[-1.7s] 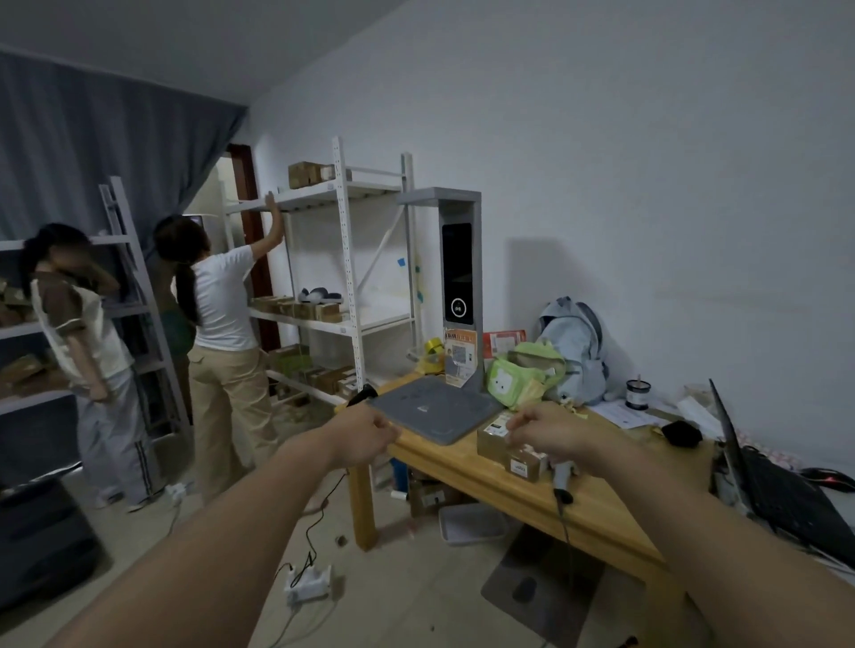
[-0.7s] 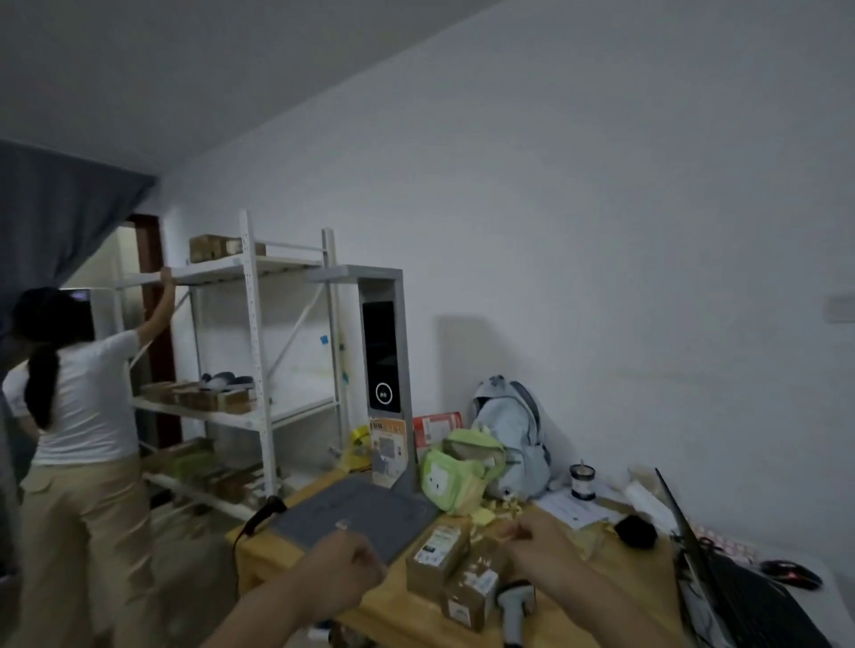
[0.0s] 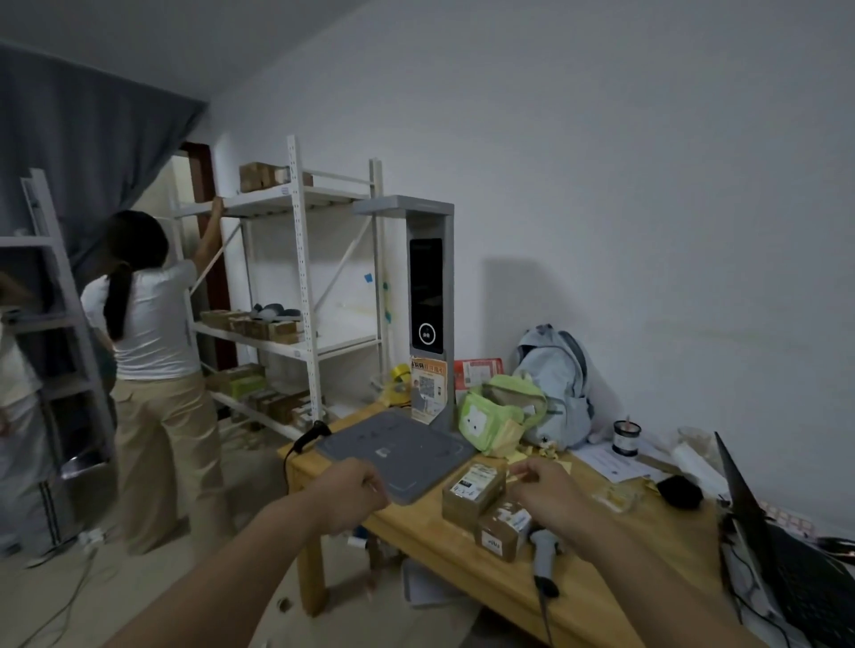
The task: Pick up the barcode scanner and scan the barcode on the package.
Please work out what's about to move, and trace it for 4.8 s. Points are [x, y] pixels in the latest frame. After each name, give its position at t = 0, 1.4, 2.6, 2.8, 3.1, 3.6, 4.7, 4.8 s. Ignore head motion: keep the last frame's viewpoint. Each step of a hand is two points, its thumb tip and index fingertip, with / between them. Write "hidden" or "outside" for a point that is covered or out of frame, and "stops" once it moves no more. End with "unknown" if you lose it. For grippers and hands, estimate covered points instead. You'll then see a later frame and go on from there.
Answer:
gray handheld barcode scanner: [544, 554] [544, 554] [544, 554] [544, 554] [548, 547] [554, 536] [487, 448] [487, 450]
left hand: [387, 492]/[385, 505] [374, 414]/[375, 420] [460, 446]/[461, 447] [461, 462]/[465, 465] [447, 489]/[462, 478] [445, 481]/[467, 470] [435, 479]/[454, 472] [436, 480]/[457, 473]
right hand: [509, 488]/[506, 471] [430, 402]/[431, 401] [534, 469]/[533, 473] [545, 514]/[548, 525] [535, 523]/[555, 550] [534, 529]/[541, 534] [469, 431]/[484, 444] [469, 433]/[486, 445]

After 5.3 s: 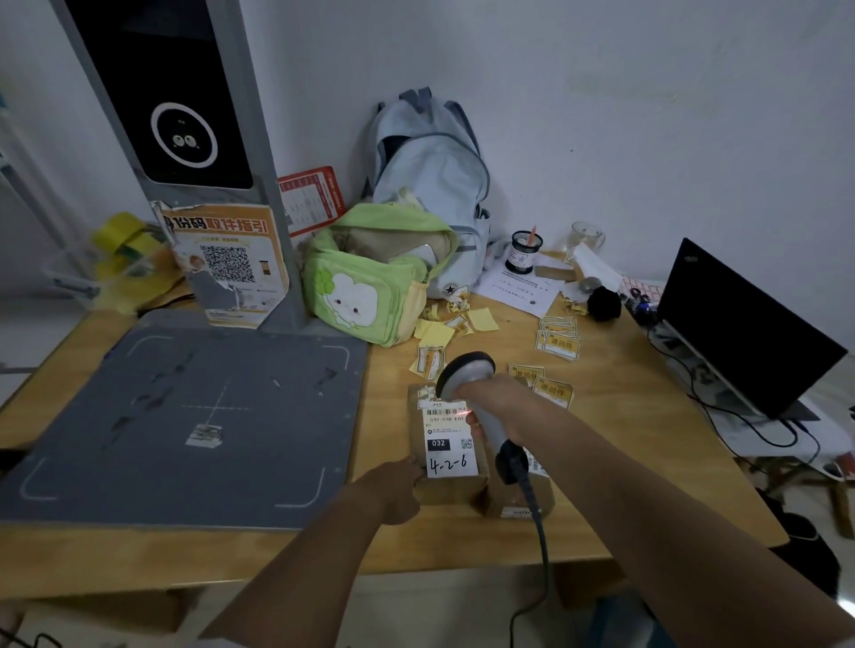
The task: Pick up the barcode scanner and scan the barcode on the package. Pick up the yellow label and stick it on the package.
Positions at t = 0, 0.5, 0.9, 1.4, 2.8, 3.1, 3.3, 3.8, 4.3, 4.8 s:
gray handheld barcode scanner: [484, 405] [475, 401] [477, 402] [587, 451] hidden hidden hidden [611, 497] stops
right hand: [450, 394]/[466, 395] [446, 384]/[458, 391] [451, 386]/[458, 395] [568, 449]/[564, 451] unknown

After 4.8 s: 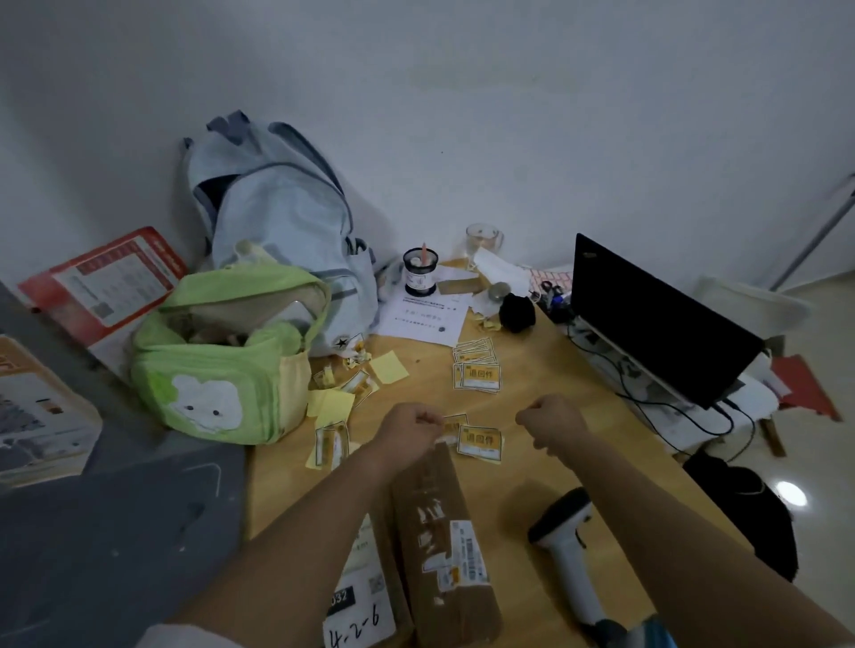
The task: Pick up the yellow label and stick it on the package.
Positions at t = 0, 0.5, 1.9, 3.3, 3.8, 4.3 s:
yellow return label: [480, 442] [480, 442] [483, 299] [276, 206] [334, 193] [356, 240]
left hand: [437, 430]/[447, 431] [473, 437]/[469, 439] [428, 346]/[435, 345] [244, 172]/[266, 183] unknown
right hand: [522, 418]/[527, 427] [510, 424]/[510, 435] [507, 309]/[507, 310] [292, 169]/[271, 165] [349, 172]/[347, 171] [376, 240]/[381, 221]

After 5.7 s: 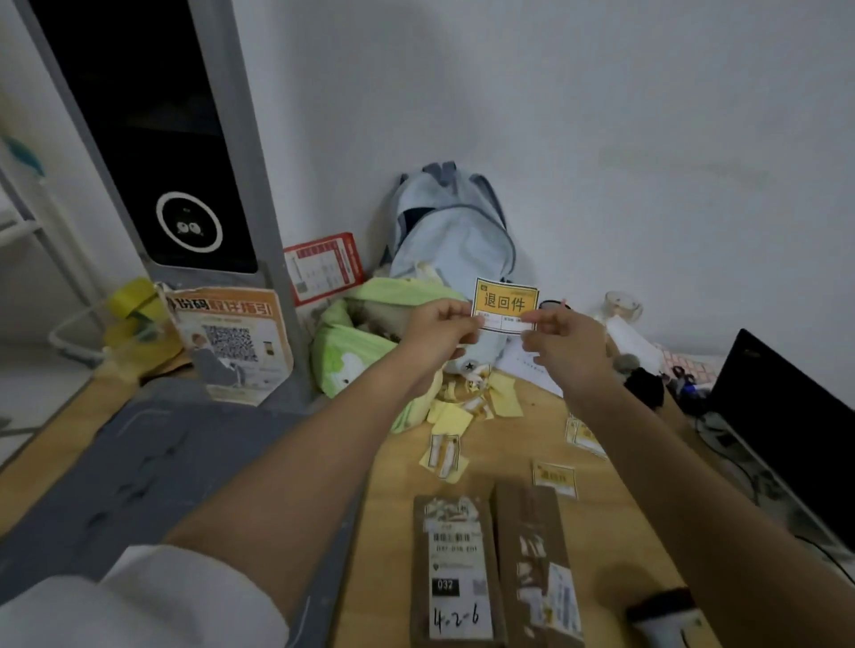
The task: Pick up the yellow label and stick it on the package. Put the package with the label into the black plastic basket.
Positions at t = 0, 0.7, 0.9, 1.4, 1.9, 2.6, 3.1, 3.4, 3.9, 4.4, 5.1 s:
cardboard package marked 4-2-6: [456, 572] [456, 572] [456, 572] [456, 572] [463, 559] [528, 335] [580, 242] [784, 328] hidden hidden hidden
yellow return label: [505, 306] [460, 465] [455, 492] [453, 507] [455, 497] [519, 274] [599, 168] [849, 235] hidden hidden hidden
left hand: [482, 320]/[482, 317] [438, 481]/[442, 478] [432, 511]/[439, 510] [437, 513]/[413, 512] [431, 486]/[422, 509] [484, 270]/[479, 281] [553, 178]/[550, 168] [771, 228]/[796, 229] unknown
right hand: [528, 341]/[520, 322] [479, 457]/[482, 469] [472, 483]/[476, 500] [461, 501]/[488, 512] [484, 474]/[490, 507] [542, 283]/[559, 281] [640, 189]/[655, 193] outside unknown

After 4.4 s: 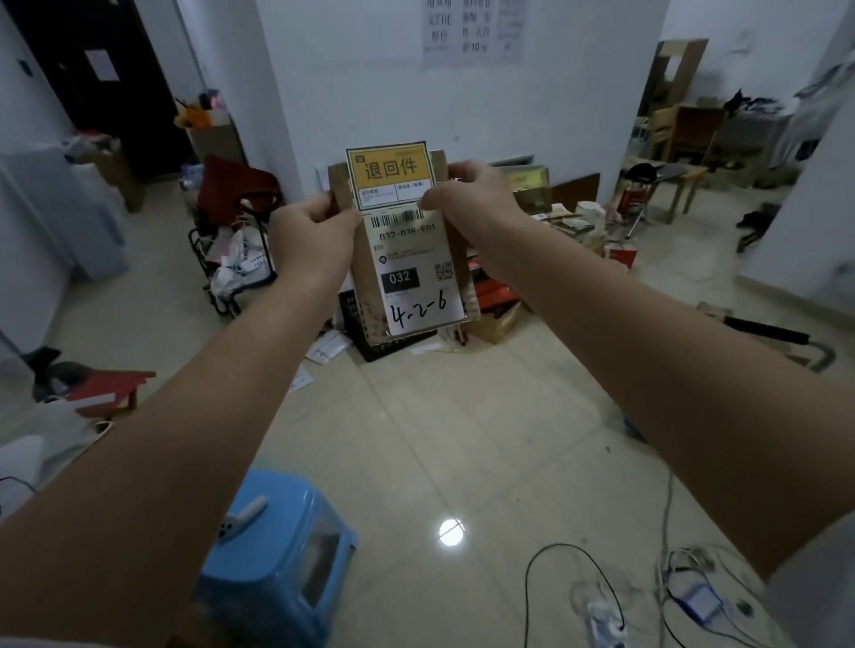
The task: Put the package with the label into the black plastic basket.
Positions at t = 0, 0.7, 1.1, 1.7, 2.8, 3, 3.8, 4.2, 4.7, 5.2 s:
cardboard package marked 4-2-6: [405, 247] [487, 198] [439, 181] [369, 148] [373, 146] [371, 148] [356, 177] [352, 189] [360, 229] [366, 266]
yellow return label: [391, 175] [486, 134] [434, 130] [361, 109] [367, 124] [364, 128] [350, 164] [346, 180] [356, 222] [363, 261]
left hand: [357, 210]/[367, 192] [455, 163]/[468, 149] [410, 149]/[415, 140] [345, 123]/[345, 119] [356, 131]/[353, 130] [354, 136]/[351, 135] [342, 168]/[338, 169] [343, 186]/[340, 182] [355, 227]/[353, 222] [363, 267]/[362, 265]
right hand: [423, 203]/[428, 182] [517, 156]/[511, 140] [458, 143]/[455, 133] [378, 116]/[378, 115] [380, 133]/[376, 129] [375, 134]/[371, 130] [358, 164]/[360, 169] [358, 187]/[355, 182] [368, 229]/[367, 229] [372, 268]/[372, 267]

